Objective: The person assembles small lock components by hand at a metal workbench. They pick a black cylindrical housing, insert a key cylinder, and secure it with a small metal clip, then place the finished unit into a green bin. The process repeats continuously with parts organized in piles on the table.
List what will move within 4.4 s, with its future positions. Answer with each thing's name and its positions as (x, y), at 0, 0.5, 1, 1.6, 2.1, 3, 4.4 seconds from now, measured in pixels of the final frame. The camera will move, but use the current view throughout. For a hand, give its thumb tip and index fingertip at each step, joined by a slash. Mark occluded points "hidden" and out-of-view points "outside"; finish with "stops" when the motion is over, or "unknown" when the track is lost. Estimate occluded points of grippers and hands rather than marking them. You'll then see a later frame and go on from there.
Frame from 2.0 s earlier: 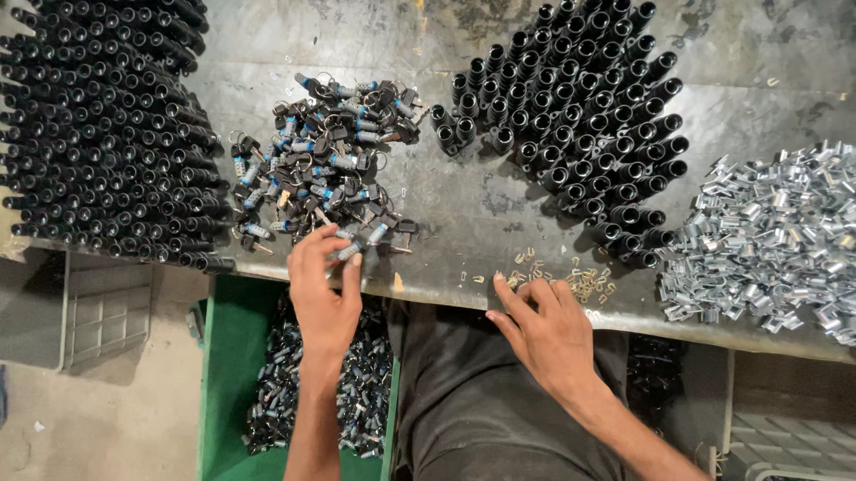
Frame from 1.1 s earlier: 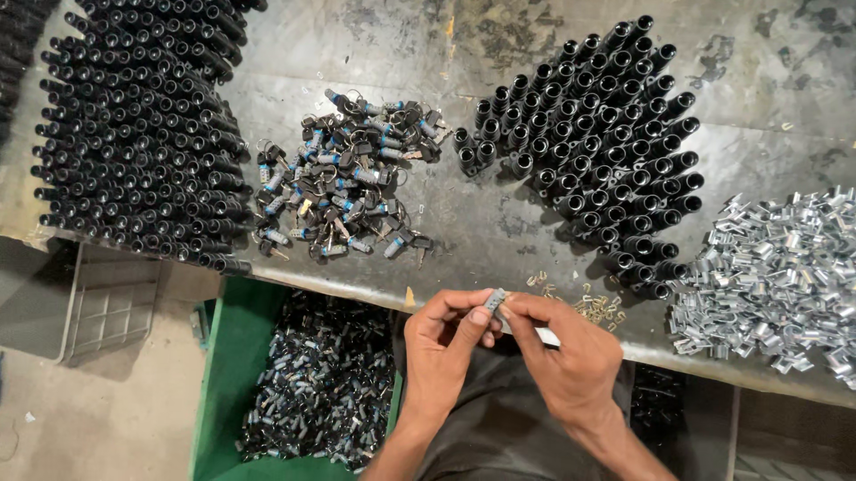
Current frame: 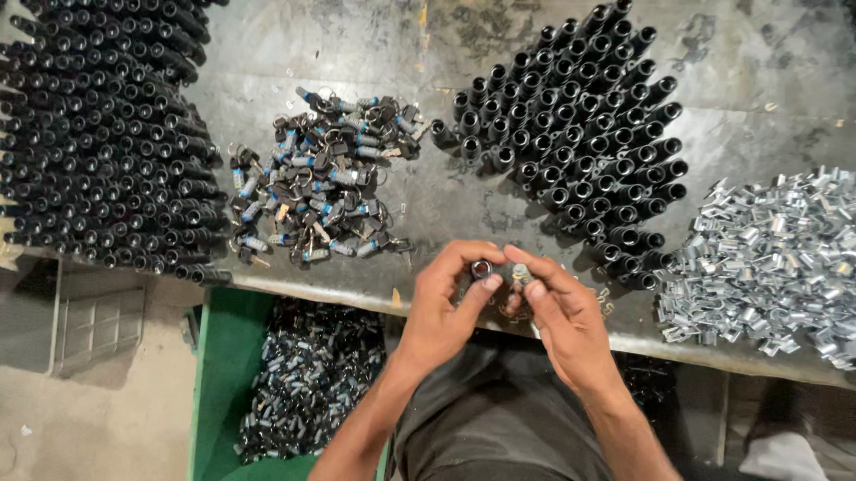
key cylinder with keys: (519, 275) (516, 308) hidden hidden hidden hidden hidden
key cylinder with keys: (369, 247) (369, 247) (369, 247) (406, 287) (490, 308) (521, 283) hidden
black cylindrical housing: (480, 271) (510, 310) (631, 424) hidden hidden hidden hidden
black cylindrical housing: (441, 132) (441, 132) (441, 132) (441, 132) (441, 132) (497, 281) hidden
left hand: (494, 273)/(498, 254) (496, 310)/(516, 293) (500, 377)/(494, 321) (396, 281)/(404, 263) (475, 313)/(478, 306) (499, 292)/(504, 268) (370, 263)/(362, 249)
right hand: (531, 287)/(513, 258) (509, 318)/(524, 315) (654, 378)/(630, 387) (492, 333)/(494, 323) (499, 318)/(509, 303) (529, 297)/(520, 271) (519, 318)/(523, 288)

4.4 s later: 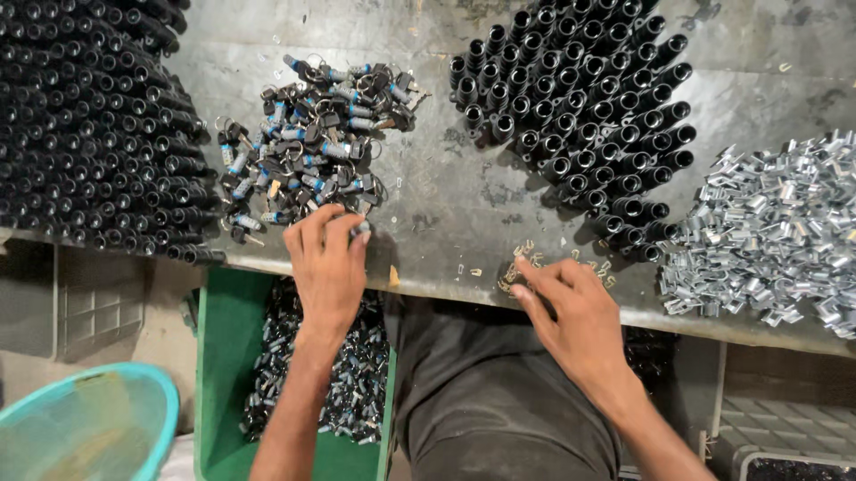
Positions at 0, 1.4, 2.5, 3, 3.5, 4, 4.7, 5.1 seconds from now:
key cylinder with keys: (358, 228) (519, 281) (524, 293) hidden hidden hidden hidden hidden
key cylinder with keys: hidden hidden hidden hidden hidden (387, 219) (486, 282) (591, 268)
black cylindrical housing: (475, 119) (475, 119) (515, 288) (489, 332) (663, 387) hidden hidden hidden
left hand: (363, 240)/(355, 226) (506, 280)/(501, 283) (505, 294)/(516, 278) (475, 347)/(489, 309) (379, 211)/(372, 188) (393, 224)/(379, 209) (471, 285)/(478, 276) (510, 195)/(497, 182)
right hand: (518, 294)/(522, 262) (519, 284)/(502, 273) (512, 295)/(539, 282) (505, 307)/(500, 308) (674, 382)/(648, 376) (504, 310)/(505, 300) (505, 291)/(515, 278) (591, 281)/(572, 261)

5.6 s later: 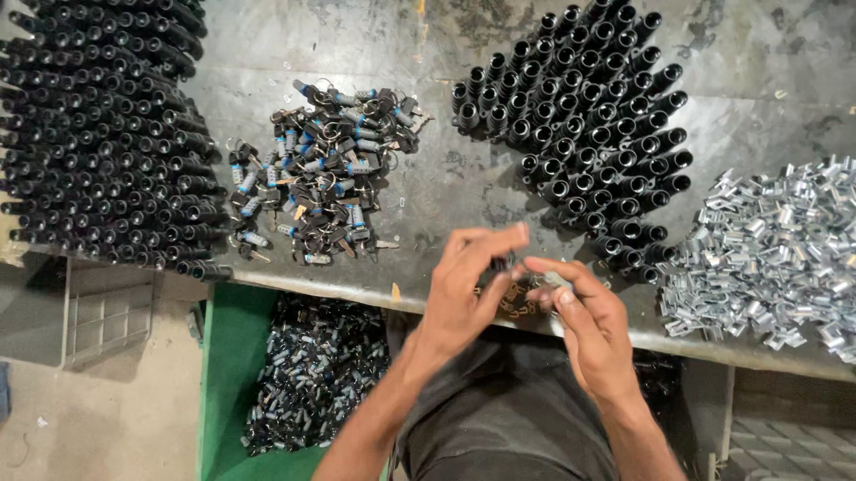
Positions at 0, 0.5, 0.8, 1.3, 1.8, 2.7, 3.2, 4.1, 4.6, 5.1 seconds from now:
key cylinder with keys: (556, 282) (552, 321) (518, 306) (522, 322) hidden hidden hidden hidden hidden hidden
key cylinder with keys: hidden hidden hidden hidden hidden hidden hidden hidden (376, 252) (449, 315)
black cylindrical housing: (503, 265) (487, 301) (479, 304) (518, 320) (487, 365) (424, 322) (421, 315) (622, 431) hidden hidden
left hand: (509, 271)/(515, 237) (502, 307)/(506, 287) (495, 310)/(501, 290) (500, 326)/(520, 309) (492, 379)/(493, 344) (425, 313)/(421, 316) (421, 315)/(418, 319) (410, 270)/(389, 250) (372, 250)/(389, 240) (434, 310)/(446, 302)
right hand: (558, 294)/(536, 275) (545, 315)/(528, 318) (527, 321)/(516, 288) (513, 331)/(531, 323) (496, 340)/(488, 335) (441, 327)/(429, 308) (463, 337)/(448, 319) (580, 387)/(595, 407) (521, 306)/(531, 269) (494, 338)/(499, 327)

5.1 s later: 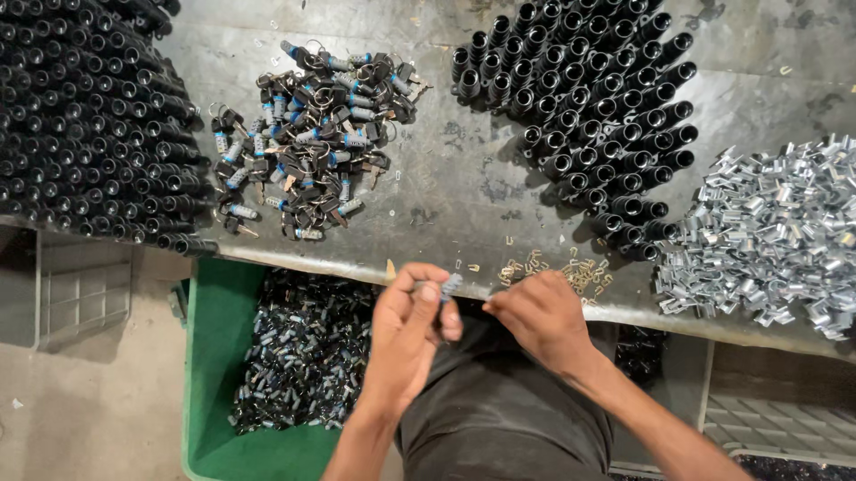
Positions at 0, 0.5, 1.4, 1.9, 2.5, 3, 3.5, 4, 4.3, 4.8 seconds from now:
key cylinder with keys: (448, 287) (496, 282) (582, 294) (602, 300) (669, 306) (632, 283) (556, 287) (529, 308) hidden hidden
black cylindrical housing: hidden (595, 195) (595, 195) (595, 195) (595, 195) (591, 200) (532, 282) (521, 303) (681, 398) hidden
left hand: (433, 282)/(444, 275) (485, 294)/(491, 281) (567, 305)/(571, 290) (586, 311)/(590, 297) (605, 251)/(595, 240) (589, 211)/(604, 205) (538, 293)/(560, 271) (513, 301)/(521, 287) (499, 273)/(511, 240) (409, 172)/(415, 159)
right hand: (491, 311)/(496, 300) (517, 288)/(525, 280) (603, 313)/(616, 305) (620, 312)/(636, 307) (691, 320)/(662, 293) (635, 285)/(619, 273) (565, 299)/(566, 279) (523, 311)/(542, 296) (670, 375)/(653, 363) (507, 268)/(515, 232)

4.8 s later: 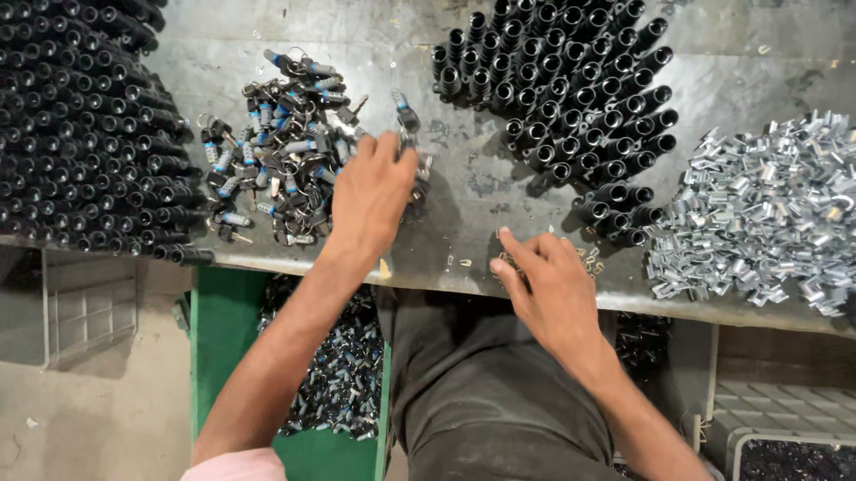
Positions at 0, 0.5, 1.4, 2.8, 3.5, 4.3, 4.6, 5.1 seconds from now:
key cylinder with keys: hidden (451, 279) (608, 264) (532, 304) hidden hidden hidden hidden
black cylindrical housing: (554, 176) (554, 176) (551, 214) (522, 299) (646, 402) hidden hidden hidden
loose metal key: hidden hidden hidden hidden hidden (430, 238) (846, 131) hidden
left hand: (396, 181)/(402, 168) (441, 282)/(448, 268) (575, 222)/(559, 207) (502, 300)/(515, 275) (429, 231)/(424, 211) (405, 132)/(383, 134) (420, 128)/(408, 117) (401, 219)/(417, 213)
right hand: (495, 269)/(501, 234) (492, 297)/(491, 287) (620, 271)/(604, 256) (515, 306)/(535, 296) (640, 370)/(633, 363) (440, 244)/(446, 227) (817, 149)/(854, 127) (800, 135)/(815, 84)

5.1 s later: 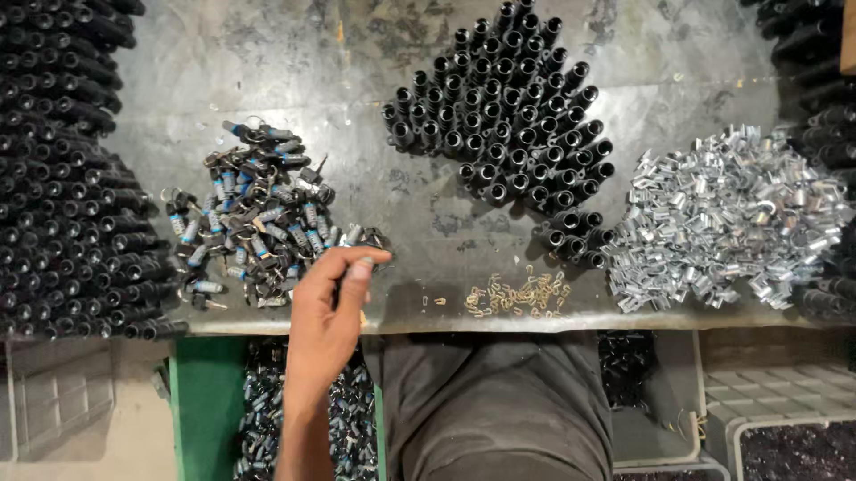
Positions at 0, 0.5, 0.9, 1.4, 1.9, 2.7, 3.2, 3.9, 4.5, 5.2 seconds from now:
key cylinder with keys: (372, 243) (375, 292) (407, 316) (439, 321) (481, 327) (525, 287) (508, 313) hidden hidden hidden
key cylinder with keys: hidden (354, 259) (354, 259) (354, 259) (354, 259) (354, 259) (354, 259) (357, 252) (438, 310) (549, 284)
black cylindrical housing: hidden hidden hidden hidden hidden (494, 289) (501, 314) hidden hidden hidden
small brass clip: (440, 301) (435, 291) (440, 305) (453, 317) hidden hidden hidden hidden hidden hidden
left hand: (364, 268)/(379, 258) (381, 307)/(373, 283) (411, 324)/(411, 304) (428, 326)/(438, 317) (471, 335)/(476, 327) (506, 290)/(507, 267) (484, 318)/(500, 302) (365, 261)/(349, 250) (435, 315)/(442, 300) (482, 244)/(470, 242)
right hand: (715, 149)/(718, 104) (449, 339)/(440, 299) (458, 311)/(446, 297) (460, 316)/(465, 307) (487, 330)/(488, 307) (540, 295)/(524, 270) (507, 324)/(520, 315) (441, 345)/(430, 309) (485, 312)/(486, 300) (551, 290)/(532, 273)

